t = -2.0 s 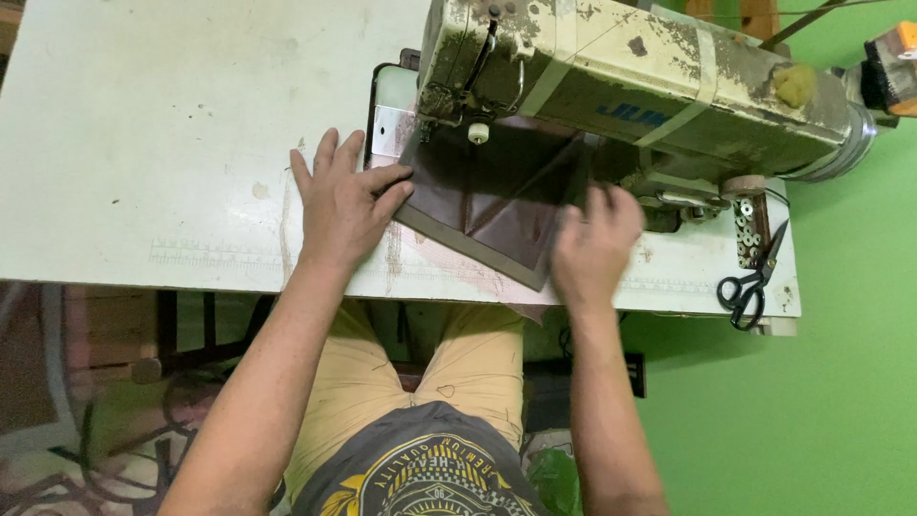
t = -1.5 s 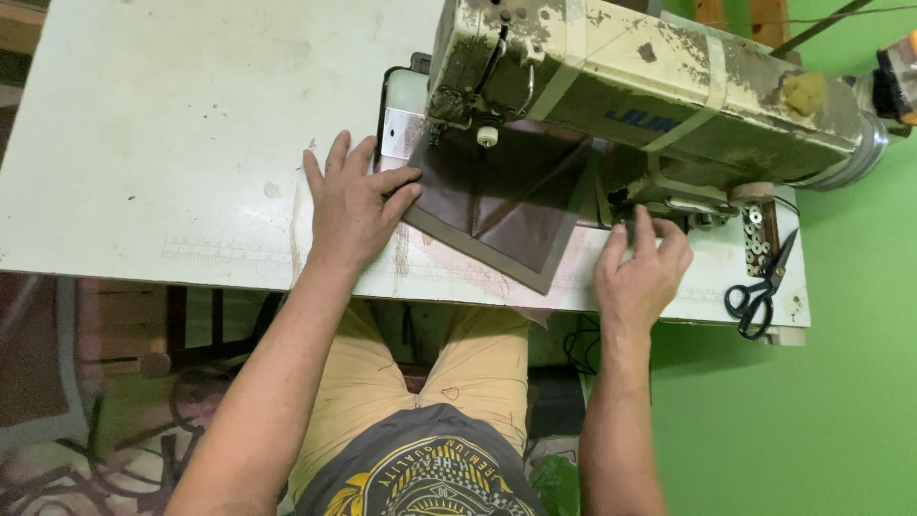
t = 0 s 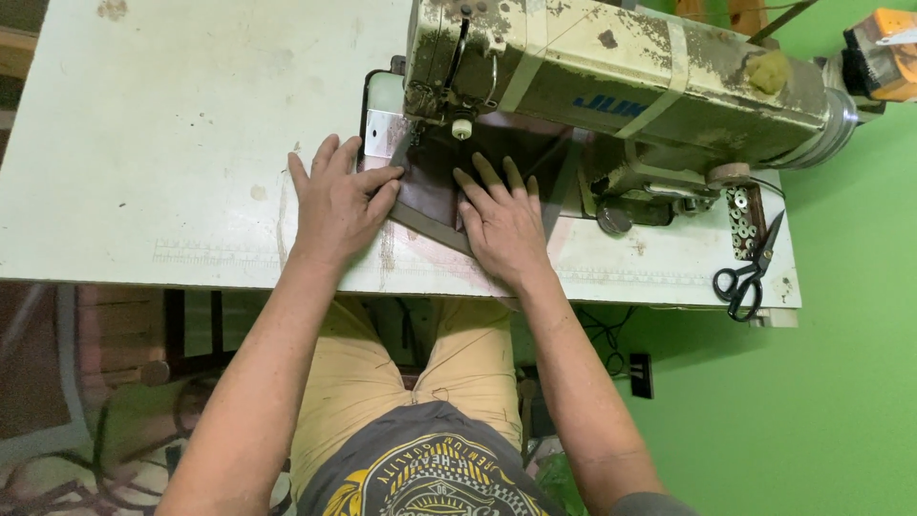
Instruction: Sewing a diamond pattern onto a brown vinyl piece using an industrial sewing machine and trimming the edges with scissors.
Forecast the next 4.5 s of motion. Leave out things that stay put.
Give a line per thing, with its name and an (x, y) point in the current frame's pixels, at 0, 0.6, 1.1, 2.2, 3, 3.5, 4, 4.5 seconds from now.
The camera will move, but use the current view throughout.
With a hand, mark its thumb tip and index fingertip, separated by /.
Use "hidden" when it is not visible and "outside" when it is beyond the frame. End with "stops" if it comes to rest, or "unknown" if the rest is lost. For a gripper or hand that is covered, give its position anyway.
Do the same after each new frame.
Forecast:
brown quilted vinyl piece: (476, 175) (468, 157) (459, 151) (487, 159) (482, 164) (483, 144) (287, 18) (163, 236)
left hand: (394, 181)/(399, 175) (396, 146)/(400, 139) (402, 125)/(403, 116) (414, 48)/(409, 41) (427, 22)/(419, 37) outside (315, 94)/(302, 113) (377, 289)/(358, 225)
right hand: (462, 207)/(454, 176) (463, 175)/(459, 147) (471, 144)/(476, 146) (644, 240)/(651, 225) (847, 116)/(840, 125) (787, 190)/(818, 172) (416, 287)/(407, 282) (348, 353)/(344, 345)

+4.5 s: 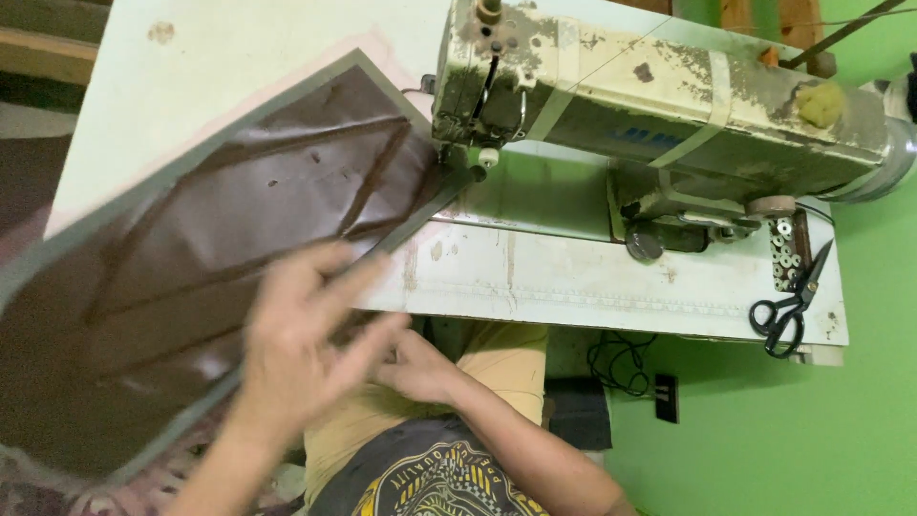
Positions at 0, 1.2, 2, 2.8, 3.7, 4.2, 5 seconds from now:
brown quilted vinyl piece: (193, 265) (436, 347) (435, 352) (433, 328) (439, 309) (438, 310) (434, 316)
left hand: (396, 319)/(380, 255) (441, 232)/(423, 177) (446, 236)/(424, 171) (449, 231)/(421, 142) (419, 271)/(442, 247) (444, 307)/(437, 251) (427, 316)/(414, 252)
right hand: (366, 369)/(364, 360) (522, 367)/(538, 323) (457, 211)/(457, 172) (457, 178)/(459, 141) (576, 222)/(590, 208) (641, 240)/(659, 229) (454, 253)/(436, 231)

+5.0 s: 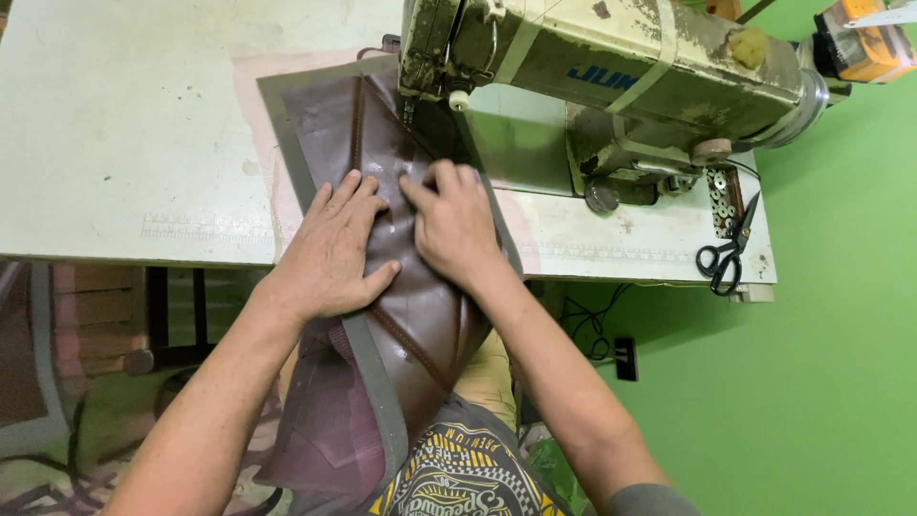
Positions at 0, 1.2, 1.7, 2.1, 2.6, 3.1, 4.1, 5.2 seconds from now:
brown quilted vinyl piece: (408, 272) (414, 274) (415, 255) (418, 231) (423, 217) (430, 206) (435, 239) (432, 216)
left hand: (403, 271)/(385, 209) (403, 273)/(391, 204) (408, 254)/(393, 182) (409, 231)/(388, 158) (423, 220)/(389, 147) (420, 216)/(387, 145) (408, 233)/(396, 164) (388, 241)/(384, 175)
right hand: (425, 209)/(405, 189) (455, 242)/(457, 200) (460, 217)/(460, 176) (449, 178)/(458, 167) (456, 143)/(455, 110) (533, 292)/(520, 291) (445, 200)/(429, 166) (450, 254)/(459, 213)

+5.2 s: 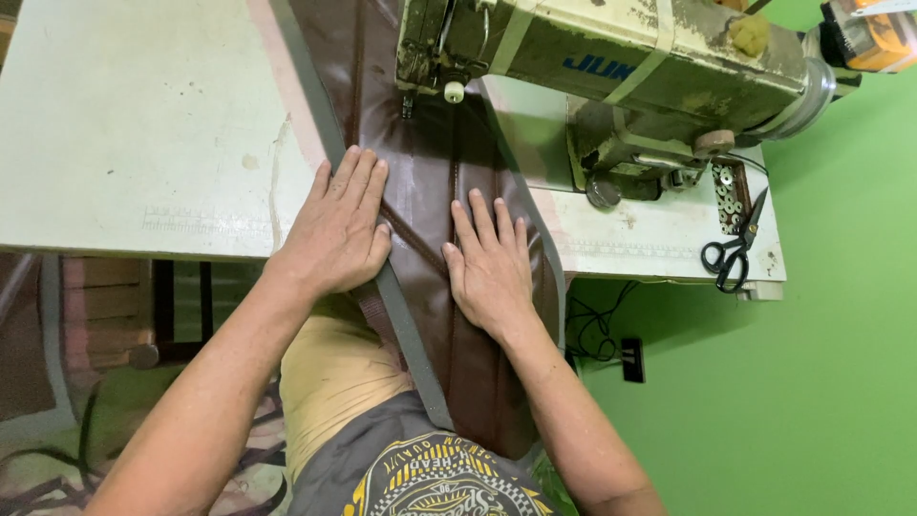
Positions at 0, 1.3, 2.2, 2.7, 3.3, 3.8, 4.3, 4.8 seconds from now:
brown quilted vinyl piece: (430, 208) (453, 168) (466, 165) (473, 165) (477, 160) (456, 190) (441, 211) (437, 212)
left hand: (386, 232)/(382, 167) (406, 129)/(378, 82) (393, 93)/(372, 42) (392, 68)/(370, 20) (365, 79)/(342, 44) (440, 218)/(413, 176) (417, 187)/(401, 135) (415, 188)/(400, 136)
right hand: (447, 245)/(457, 205) (432, 195)/(464, 133) (437, 154)/(466, 97) (435, 129)/(467, 107) (433, 107)/(467, 111) (424, 131)/(475, 103) (427, 139)/(419, 111) (425, 138)/(420, 112)

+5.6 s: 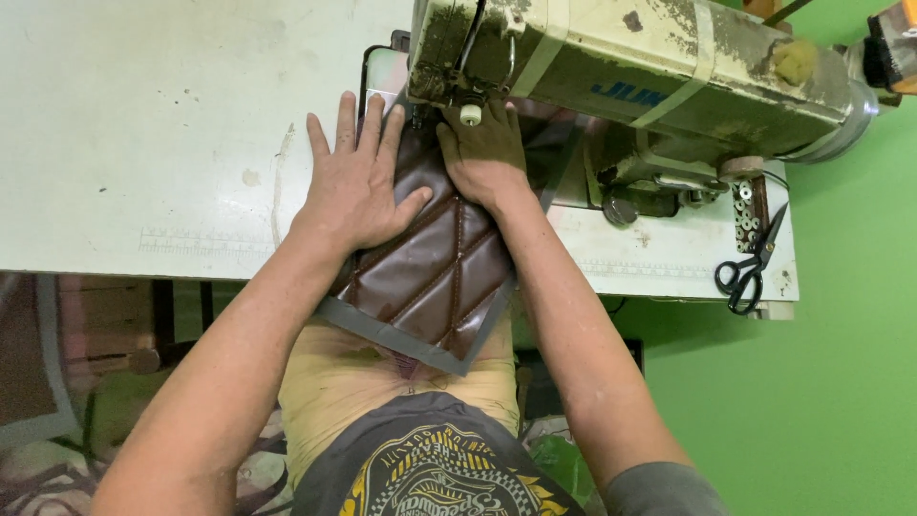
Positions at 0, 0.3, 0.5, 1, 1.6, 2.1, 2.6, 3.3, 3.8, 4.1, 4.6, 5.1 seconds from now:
brown quilted vinyl piece: (444, 215) (445, 205) (444, 204) (444, 182) (453, 168) (448, 164) (436, 167) (442, 172) (444, 169) (444, 169) (446, 167) (447, 153)
left hand: (433, 189)/(397, 108) (438, 200)/(410, 119) (434, 209)/(400, 129) (438, 187)/(392, 97) (410, 217)/(401, 185) (432, 250)/(372, 171) (425, 264)/(363, 183) (398, 268)/(363, 186) (391, 254)/(383, 194) (393, 257)/(383, 194) (397, 264)/(378, 190) (398, 248)/(375, 173)
right hand: (440, 127)/(441, 105) (441, 117)/(447, 114) (440, 117)/(445, 109) (448, 109)/(467, 123) (624, 218)/(643, 202) (613, 210)/(623, 203) (447, 169)/(422, 141) (436, 250)/(411, 227) (454, 281)/(428, 251) (461, 265)/(458, 229) (459, 265)/(458, 226) (462, 249)/(463, 211)

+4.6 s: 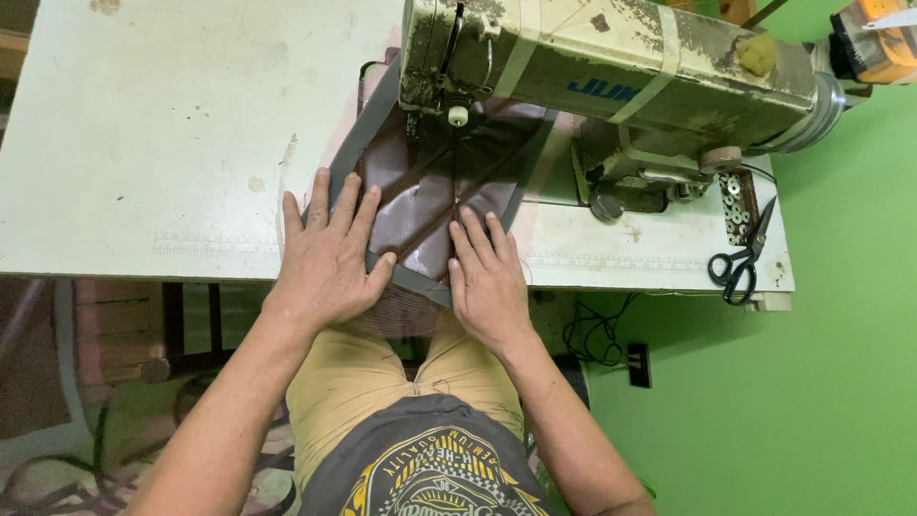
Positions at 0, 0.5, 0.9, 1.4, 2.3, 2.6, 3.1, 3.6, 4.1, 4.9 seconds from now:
brown quilted vinyl piece: (437, 169) (438, 156) (434, 142) (434, 126) (394, 67) (386, 42) (347, 35) (334, 24) (235, 35) (179, 150)
left hand: (394, 262)/(374, 193) (394, 247)/(370, 177) (389, 216)/(368, 146) (391, 167)/(369, 100) (368, 78)/(363, 46) (366, 81)/(322, 55) (351, 162)/(360, 150) (338, 51)/(322, 30) (310, 92)/(283, 84) (387, 160)/(379, 94)
right hand: (454, 262)/(451, 225) (456, 247)/(456, 211) (455, 225)/(456, 190) (455, 191)/(458, 157) (457, 139)/(463, 125) (465, 144)/(473, 108) (559, 193)/(559, 173) (540, 203)/(544, 187) (544, 206)/(543, 188) (851, 32)/(846, 48)

